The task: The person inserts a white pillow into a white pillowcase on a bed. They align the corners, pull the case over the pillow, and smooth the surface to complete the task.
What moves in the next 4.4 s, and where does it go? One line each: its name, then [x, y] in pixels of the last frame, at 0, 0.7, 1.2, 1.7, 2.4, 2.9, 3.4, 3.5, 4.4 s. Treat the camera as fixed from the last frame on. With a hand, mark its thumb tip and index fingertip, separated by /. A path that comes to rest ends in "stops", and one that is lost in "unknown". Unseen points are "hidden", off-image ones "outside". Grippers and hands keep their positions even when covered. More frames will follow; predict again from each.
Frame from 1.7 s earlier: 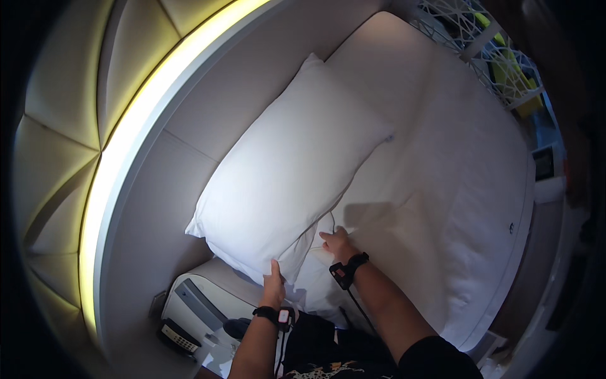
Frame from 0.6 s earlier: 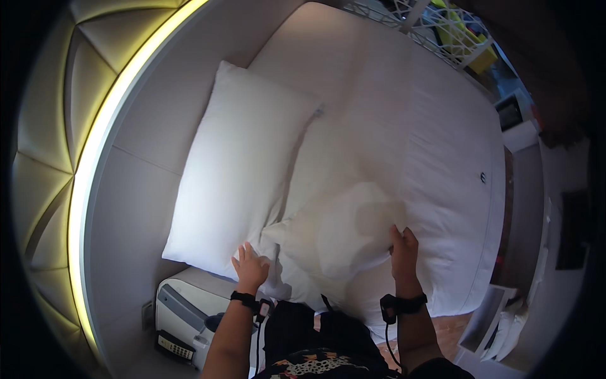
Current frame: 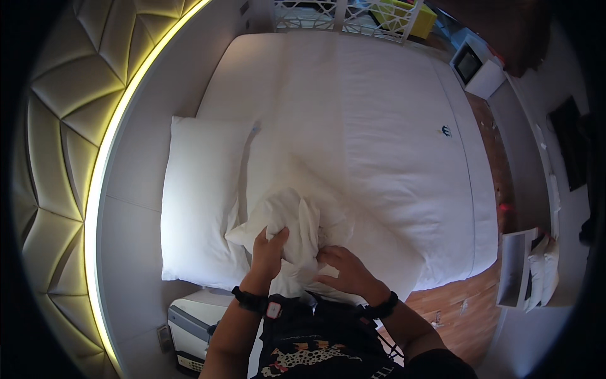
white pillowcase: [294, 232] [330, 228] [339, 241] [328, 245] [333, 252] [361, 225] [375, 199] [375, 201] [415, 244]
left hand: [286, 229]/[287, 220] [289, 255]/[282, 244] [344, 261]/[336, 254] [285, 262]/[280, 255] [297, 264]/[287, 261] [238, 199]/[244, 197] [208, 147]/[211, 131] [210, 148]/[212, 134] [397, 300]/[415, 275]
right hand: [319, 271]/[321, 260] [369, 269]/[367, 255] [354, 279]/[356, 270] [356, 276]/[355, 271] [394, 257]/[398, 260] [462, 207]/[452, 207] [485, 173]/[477, 164] [484, 175]/[476, 166] [497, 231]/[496, 223]

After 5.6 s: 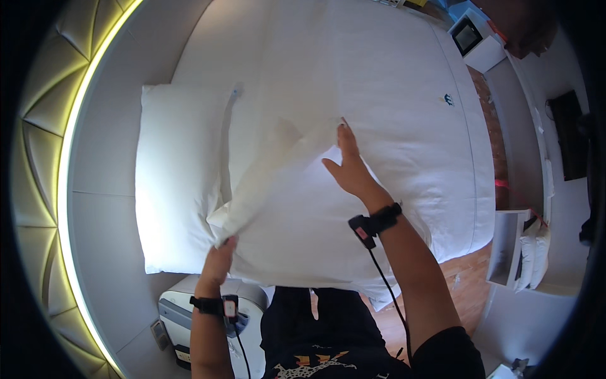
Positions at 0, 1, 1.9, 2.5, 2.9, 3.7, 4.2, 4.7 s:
white pillowcase: [298, 223] [332, 217] [312, 209] [301, 203] [291, 208] [282, 214] [282, 218] [284, 210]
left hand: [232, 237]/[235, 236] [313, 239]/[312, 240] [350, 244]/[338, 228] [290, 228]/[289, 218] [299, 229]/[304, 208] [282, 239]/[282, 223] [281, 235]/[279, 220] [270, 203]/[265, 188]
right hand: [327, 160]/[343, 124] [394, 262]/[397, 265] [352, 219]/[351, 214] [338, 203]/[334, 188] [324, 205]/[324, 189] [309, 231]/[305, 223] [311, 219]/[311, 211] [308, 203]/[310, 193]

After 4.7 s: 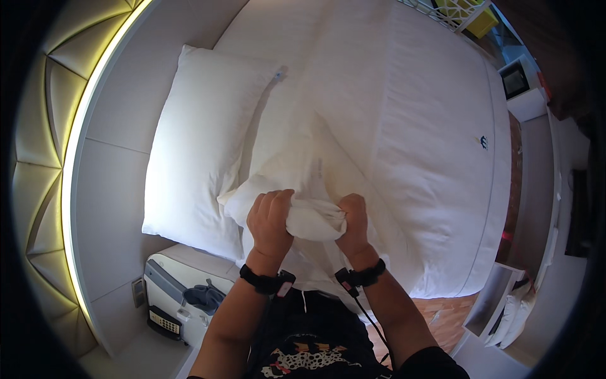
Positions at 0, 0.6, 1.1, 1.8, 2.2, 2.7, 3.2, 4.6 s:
white pillowcase: [303, 218] [307, 214] [314, 229] [326, 267] [325, 259] [331, 236] [330, 227] [340, 271]
bare off-white pillow: [341, 185] [328, 152] [320, 167] [349, 239] [357, 239] [353, 220] [360, 209] [405, 300]
left hand: [290, 208]/[291, 193] [289, 183]/[269, 156] [302, 204]/[280, 187] [312, 251]/[295, 228] [312, 244]/[315, 223] [319, 195]/[317, 182] [322, 187]/[318, 178] [331, 253]/[341, 234]
right hand: [328, 215]/[333, 207] [322, 192]/[341, 169] [325, 199]/[346, 174] [348, 237]/[361, 212] [343, 213]/[346, 200] [347, 196]/[352, 186] [341, 183]/[345, 176] [343, 265]/[359, 236]

